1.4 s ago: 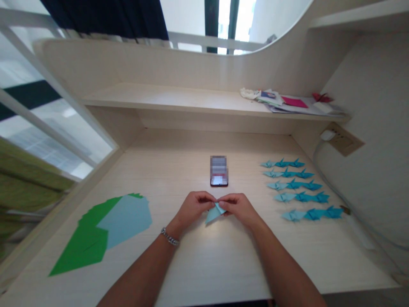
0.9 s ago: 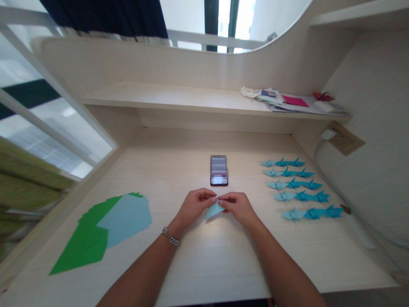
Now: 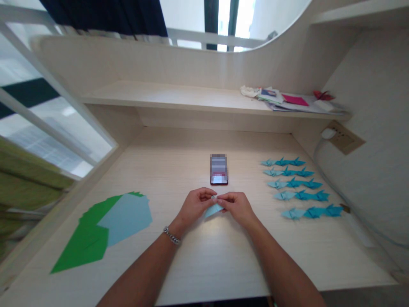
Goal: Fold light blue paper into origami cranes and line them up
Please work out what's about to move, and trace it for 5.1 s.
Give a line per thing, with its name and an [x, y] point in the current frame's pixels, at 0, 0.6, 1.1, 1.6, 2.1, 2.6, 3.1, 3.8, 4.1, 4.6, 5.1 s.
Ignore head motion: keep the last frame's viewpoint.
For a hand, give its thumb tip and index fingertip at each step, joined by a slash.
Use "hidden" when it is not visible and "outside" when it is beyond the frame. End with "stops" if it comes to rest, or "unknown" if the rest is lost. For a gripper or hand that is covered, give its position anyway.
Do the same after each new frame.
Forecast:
left hand: [217, 200]/[217, 195] [218, 200]/[219, 200] [217, 199]/[218, 201] [217, 200]/[217, 202] [217, 200]/[217, 202] [217, 199]/[217, 201] [213, 191]/[215, 200] [217, 199]/[217, 203] [213, 194]/[212, 199] [212, 193]/[212, 198] [216, 196]/[216, 201]

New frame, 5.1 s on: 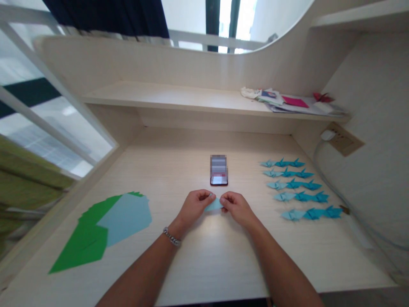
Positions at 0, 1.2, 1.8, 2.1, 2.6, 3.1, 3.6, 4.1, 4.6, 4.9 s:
light blue folded origami paper: [214, 206] [211, 198] [221, 210] [220, 207] [218, 198] stops
left hand: [216, 197]/[216, 202] [210, 191]/[209, 195] [214, 205]/[219, 204] [216, 201]/[218, 198] [222, 208]/[218, 196] [220, 208]/[217, 197] [222, 208]/[220, 194] [215, 194]/[218, 194] [216, 194]/[219, 193] [215, 194]/[217, 190]
right hand: [220, 200]/[221, 204] [226, 197]/[225, 199] [225, 195]/[227, 199] [226, 193]/[226, 196] [221, 196]/[220, 200] [219, 200]/[220, 196] [223, 201]/[218, 197] [224, 202]/[215, 195] [222, 197]/[219, 194] [225, 195]/[221, 193]

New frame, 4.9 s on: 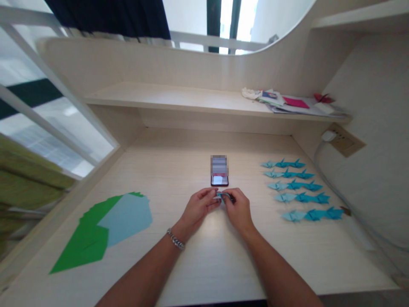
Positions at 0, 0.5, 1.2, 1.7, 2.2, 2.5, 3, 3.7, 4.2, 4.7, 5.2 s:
light blue folded origami paper: [220, 197] [213, 195] [212, 195] [210, 198] [209, 198] [208, 199] [223, 192] [220, 199] [214, 191] [216, 195] [218, 200]
left hand: [216, 195]/[218, 190] [217, 198]/[217, 186] [214, 198]/[215, 186] [212, 199]/[215, 188] [213, 199]/[214, 189] [212, 198]/[212, 189] [214, 204]/[215, 184] [215, 195]/[216, 196] [209, 190]/[210, 189] [218, 196]/[216, 194] [217, 196]/[217, 189]
right hand: [226, 196]/[222, 194] [223, 201]/[217, 197] [221, 202]/[215, 198] [220, 202]/[214, 200] [220, 202]/[214, 199] [218, 203]/[213, 200] [227, 192]/[223, 189] [218, 198]/[219, 193] [219, 194]/[221, 188] [222, 194]/[223, 186] [222, 194]/[220, 189]

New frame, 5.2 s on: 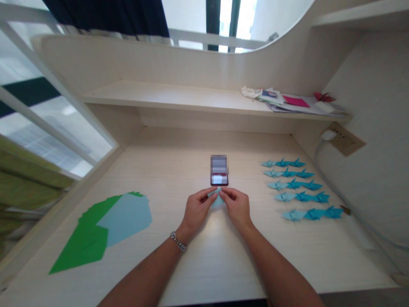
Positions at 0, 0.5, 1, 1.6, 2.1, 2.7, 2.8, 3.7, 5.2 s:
left hand: [217, 196]/[217, 189] [218, 196]/[218, 190] [219, 197]/[219, 189] [220, 198]/[220, 191] [221, 200]/[220, 193] [221, 200]/[219, 199] [219, 198]/[217, 199] [216, 195]/[217, 198] [213, 193]/[214, 194]
right hand: [221, 193]/[220, 189] [221, 193]/[221, 190] [222, 193]/[219, 188] [222, 192]/[220, 191] [225, 190]/[224, 190] [225, 190]/[223, 189] [224, 191]/[222, 190] [217, 198]/[219, 196] [217, 194]/[218, 198]

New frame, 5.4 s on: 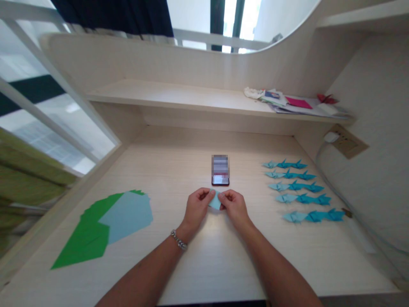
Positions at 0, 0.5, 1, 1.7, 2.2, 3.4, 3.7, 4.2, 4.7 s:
left hand: [215, 193]/[216, 195] [217, 191]/[218, 192] [219, 185]/[221, 189] [222, 197]/[222, 194] [222, 198]/[221, 197] [220, 200]/[222, 198] [219, 199]/[220, 198] [219, 194]/[222, 191] [220, 195]/[220, 192]
right hand: [218, 195]/[219, 198] [224, 193]/[222, 197] [227, 191]/[226, 194] [225, 197]/[226, 197] [224, 199]/[224, 198] [225, 197]/[222, 198] [224, 200]/[221, 200] stops

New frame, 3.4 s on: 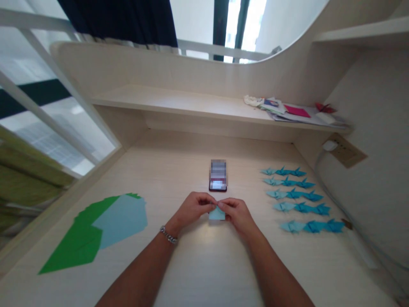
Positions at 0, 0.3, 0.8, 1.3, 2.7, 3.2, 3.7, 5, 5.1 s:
light blue folded origami paper: [217, 212] [218, 212] [217, 210] [215, 211] [212, 210] [213, 209] [214, 212] [210, 207] [210, 207]
left hand: [215, 207]/[218, 205] [215, 206]/[216, 204] [215, 200]/[218, 197] [216, 202]/[216, 199] [215, 199]/[215, 195] [214, 198]/[215, 192] [217, 202]/[215, 196] [213, 198]/[208, 191] [212, 197]/[208, 191]

